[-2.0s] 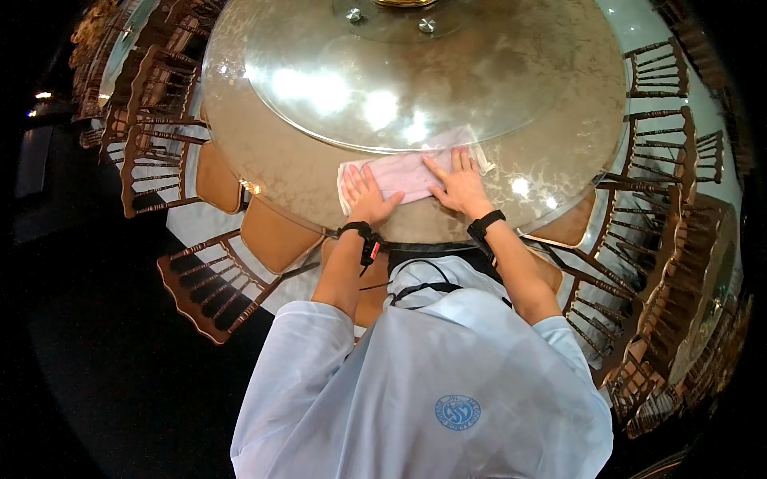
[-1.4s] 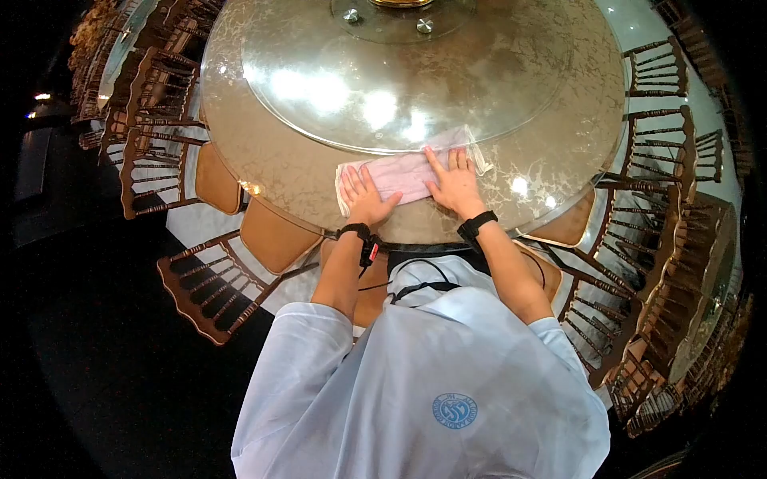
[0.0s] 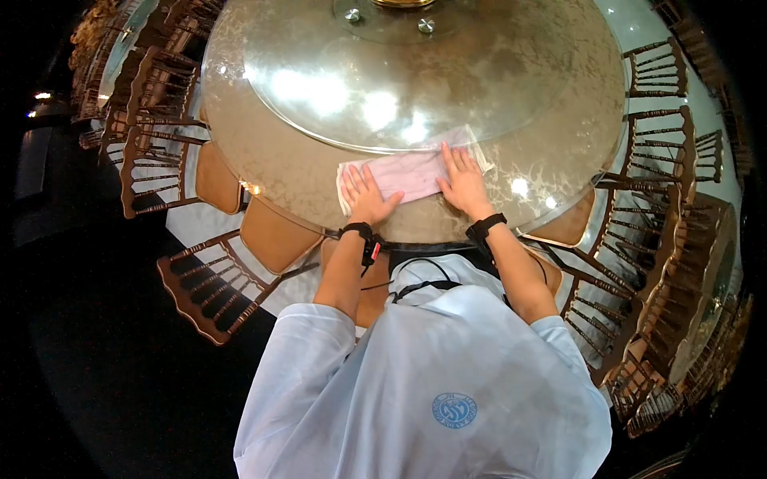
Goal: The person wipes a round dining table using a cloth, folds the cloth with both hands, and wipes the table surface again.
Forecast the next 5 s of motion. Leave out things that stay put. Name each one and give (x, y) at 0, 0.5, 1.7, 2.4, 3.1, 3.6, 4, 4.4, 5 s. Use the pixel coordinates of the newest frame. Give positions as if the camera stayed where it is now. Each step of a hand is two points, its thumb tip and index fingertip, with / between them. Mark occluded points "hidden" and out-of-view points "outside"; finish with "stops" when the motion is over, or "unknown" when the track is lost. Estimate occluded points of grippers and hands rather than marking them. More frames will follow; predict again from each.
right hand: (441, 178)/(446, 144) (451, 177)/(444, 145) stops

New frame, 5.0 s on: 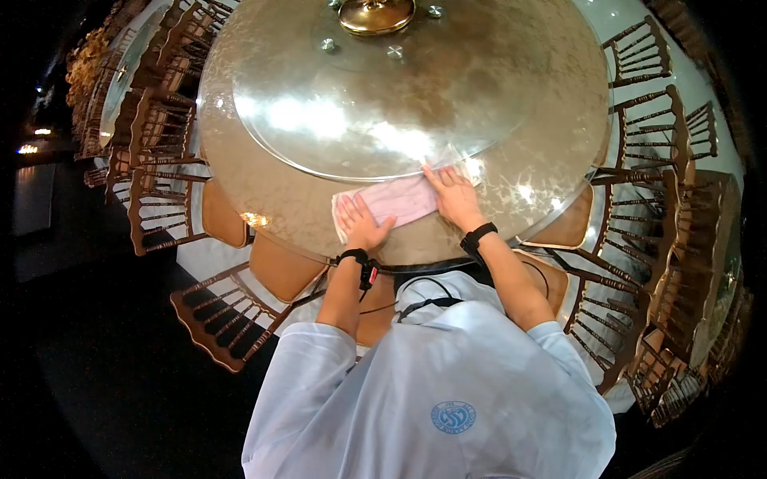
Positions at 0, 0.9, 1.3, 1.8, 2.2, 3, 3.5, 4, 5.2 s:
pink cloth: (401, 199) (401, 199) (401, 200) (401, 199) (402, 200) (406, 200) (411, 208) (404, 202) (394, 168)
right hand: (443, 193)/(428, 165) (441, 195)/(420, 168) (438, 201)/(423, 167) (438, 201)/(422, 170) (437, 200)/(421, 170) (441, 214)/(430, 193) (427, 236)/(437, 201) (415, 222)/(424, 185) (410, 195)/(416, 160)

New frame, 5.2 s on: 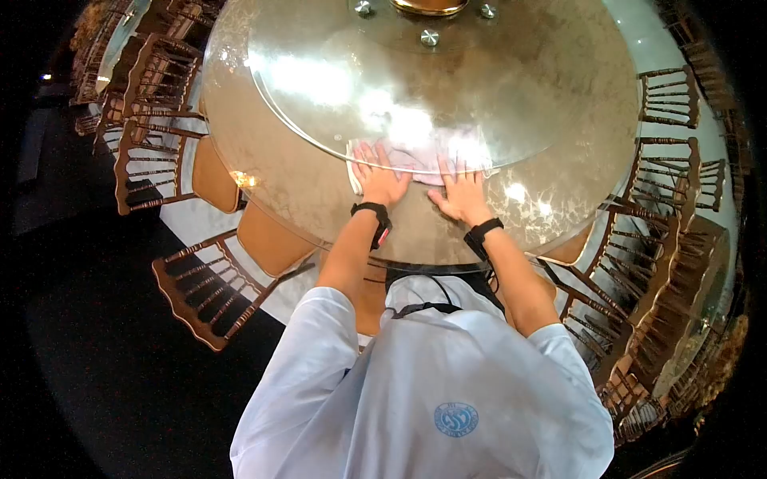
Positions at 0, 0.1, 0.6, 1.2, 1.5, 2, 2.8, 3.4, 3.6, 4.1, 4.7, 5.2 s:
pink cloth: (418, 159) (420, 164) (435, 195) (435, 229) (431, 229) (419, 202) (399, 159) (408, 175) (415, 191) (432, 209) stops
right hand: (430, 192)/(443, 156) (431, 196)/(445, 160) (450, 229)/(459, 196) (458, 251)/(463, 238) (454, 250)/(463, 234) (436, 231)/(449, 198) (424, 186)/(423, 159) (429, 211)/(433, 181) (439, 223)/(439, 195) (467, 233)/(464, 212) (467, 232)/(468, 214) (468, 226)/(468, 207)

